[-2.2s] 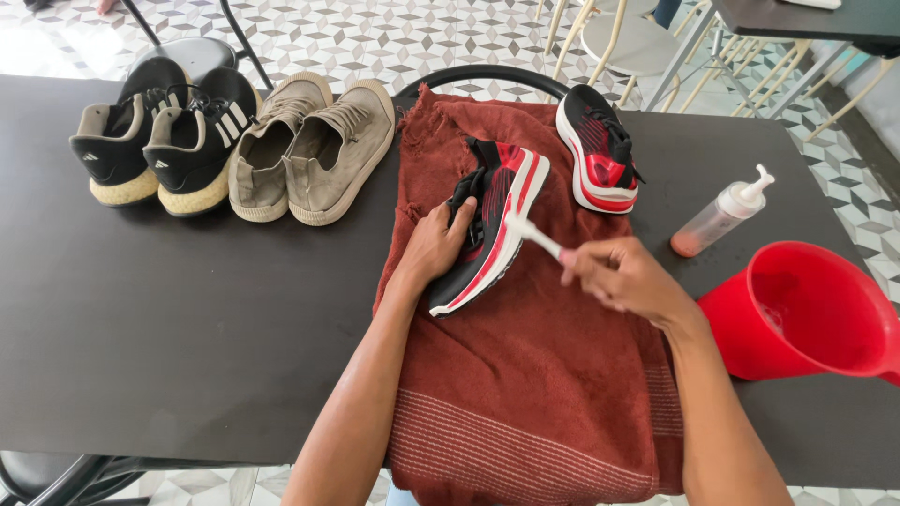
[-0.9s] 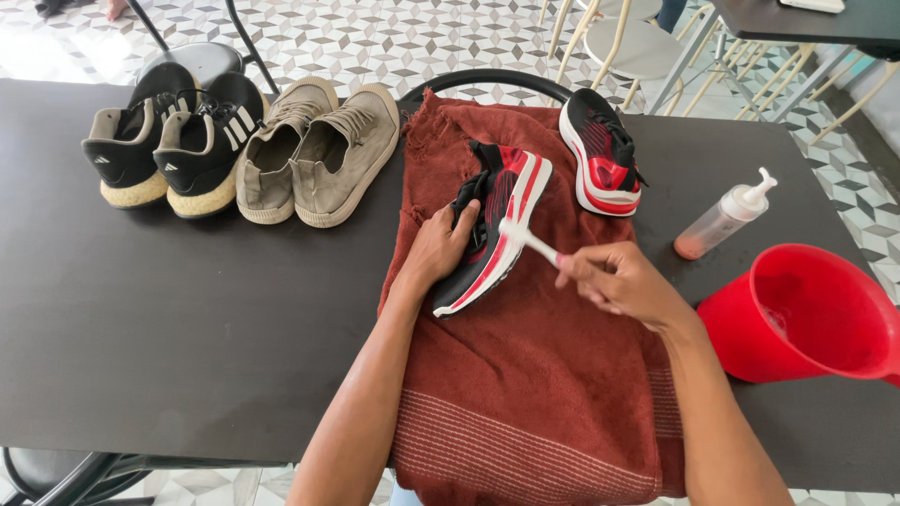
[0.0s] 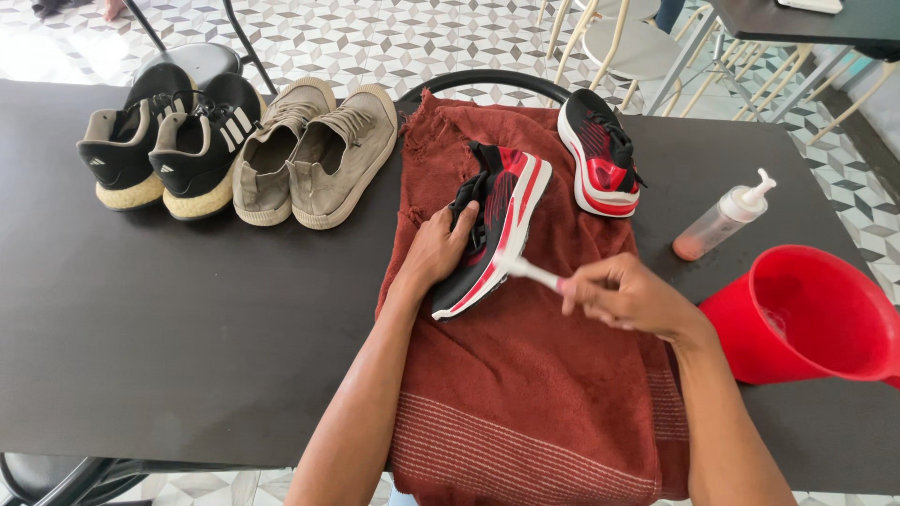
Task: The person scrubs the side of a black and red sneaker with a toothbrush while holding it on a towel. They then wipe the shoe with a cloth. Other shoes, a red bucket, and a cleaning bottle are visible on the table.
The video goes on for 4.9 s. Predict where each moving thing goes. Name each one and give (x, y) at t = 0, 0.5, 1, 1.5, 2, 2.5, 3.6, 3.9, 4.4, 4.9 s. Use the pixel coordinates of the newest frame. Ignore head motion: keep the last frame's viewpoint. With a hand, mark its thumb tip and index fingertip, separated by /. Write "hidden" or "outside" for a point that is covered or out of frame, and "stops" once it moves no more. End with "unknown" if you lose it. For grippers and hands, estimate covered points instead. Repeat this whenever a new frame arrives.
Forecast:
pink and white toothbrush: (561, 285) (566, 247) (561, 254) (558, 292) (561, 280) (545, 329) (552, 287) (564, 305) (563, 281) (568, 263)
right hand: (567, 275)/(564, 300) (571, 243)/(566, 269) (567, 248)/(563, 270) (563, 286)/(562, 313) (561, 296)/(558, 320) (541, 321)/(543, 350) (547, 295)/(548, 322) (559, 304)/(567, 336) (567, 269)/(565, 301) (575, 251)/(570, 284)

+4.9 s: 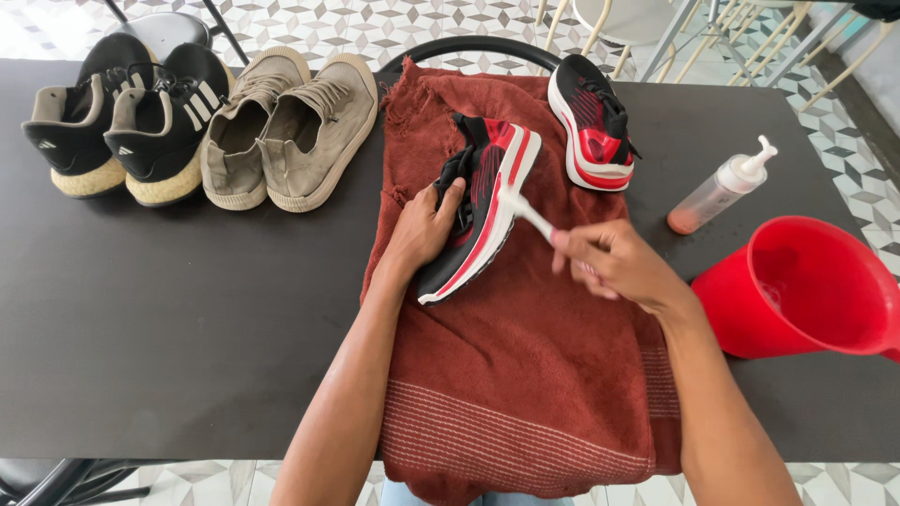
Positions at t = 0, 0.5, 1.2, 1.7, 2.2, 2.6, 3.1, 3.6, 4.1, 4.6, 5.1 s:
pink and white toothbrush: (558, 240) (560, 225) (554, 211) (567, 226) (556, 239) (557, 213) (633, 256) (648, 310) stops
black and red sneaker: (480, 207) (481, 206) (482, 210) (479, 213) (479, 213) (478, 213) (478, 214) (475, 208) (496, 224) (494, 215) (497, 226)
left hand: (459, 182)/(455, 208) (461, 182)/(457, 207) (459, 184)/(455, 207) (457, 184)/(451, 214) (455, 183)/(450, 214) (457, 185)/(453, 213) (460, 184)/(454, 214) (448, 181)/(440, 219) (463, 194)/(466, 214) (466, 199)/(466, 205) (475, 204)/(473, 194)
right hand: (566, 228)/(561, 262) (562, 225)/(547, 230) (541, 196)/(532, 204) (552, 209)/(543, 224) (543, 237)/(535, 250) (549, 220)/(537, 236) (622, 250)/(613, 239) (617, 377)/(648, 396) (555, 368)/(552, 334) (511, 337)/(495, 293) (518, 312)/(512, 260)

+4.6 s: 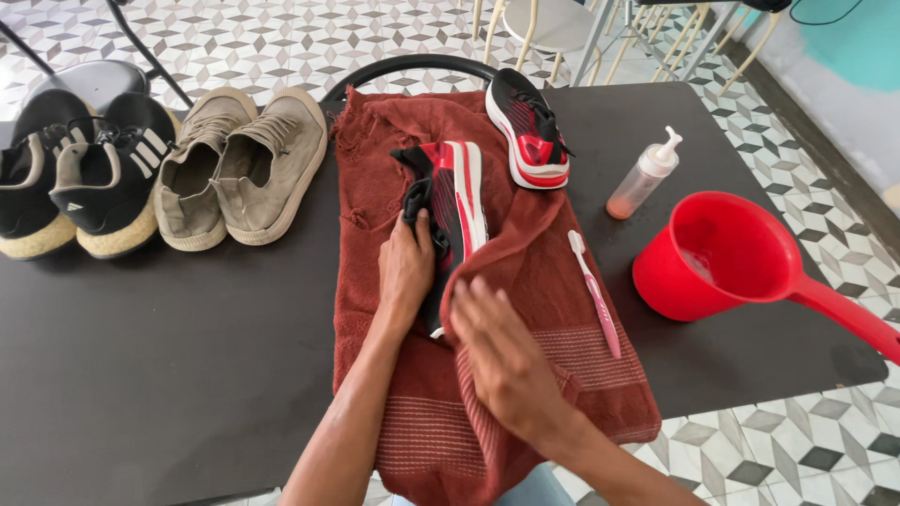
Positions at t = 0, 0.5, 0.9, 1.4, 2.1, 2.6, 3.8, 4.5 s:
black and red sneaker: (450, 225) (453, 234) (455, 232) (447, 231) (447, 235) (459, 234) (466, 236) (466, 235)
left hand: (421, 213)/(423, 219) (430, 216)/(427, 208) (437, 216)/(430, 229) (428, 214)/(425, 231) (438, 219)/(431, 234) (433, 218)/(431, 215) (449, 223)/(440, 232) (439, 217)/(435, 223)
right hand: (476, 334)/(456, 295) (480, 310)/(468, 263) (476, 237)/(472, 198) (439, 325)/(437, 274) (457, 221)/(460, 180) (484, 312)/(464, 269) (494, 225)/(478, 195) (466, 369)/(446, 334)

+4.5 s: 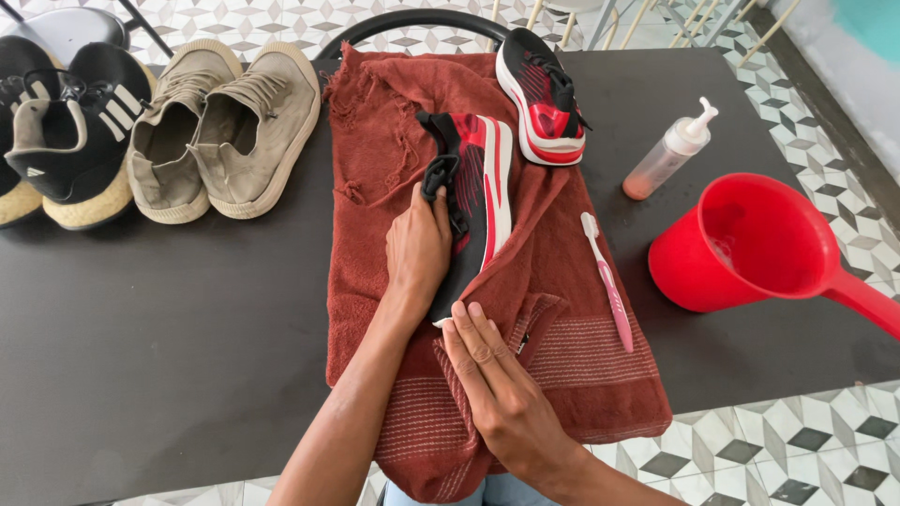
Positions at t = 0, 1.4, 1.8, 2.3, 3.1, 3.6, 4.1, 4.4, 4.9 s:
rust-red towel: (495, 287) (484, 290) (484, 289) (485, 289) (495, 287) (492, 290) (492, 306) (490, 300) (498, 285)
right hand: (468, 362)/(447, 325) (495, 215)/(477, 182) (495, 209)/(472, 178) (495, 190)/(479, 162) (472, 351)/(444, 317) (498, 185)/(477, 164) (508, 263)/(490, 219) (492, 258)/(473, 216) (451, 309)/(444, 264)

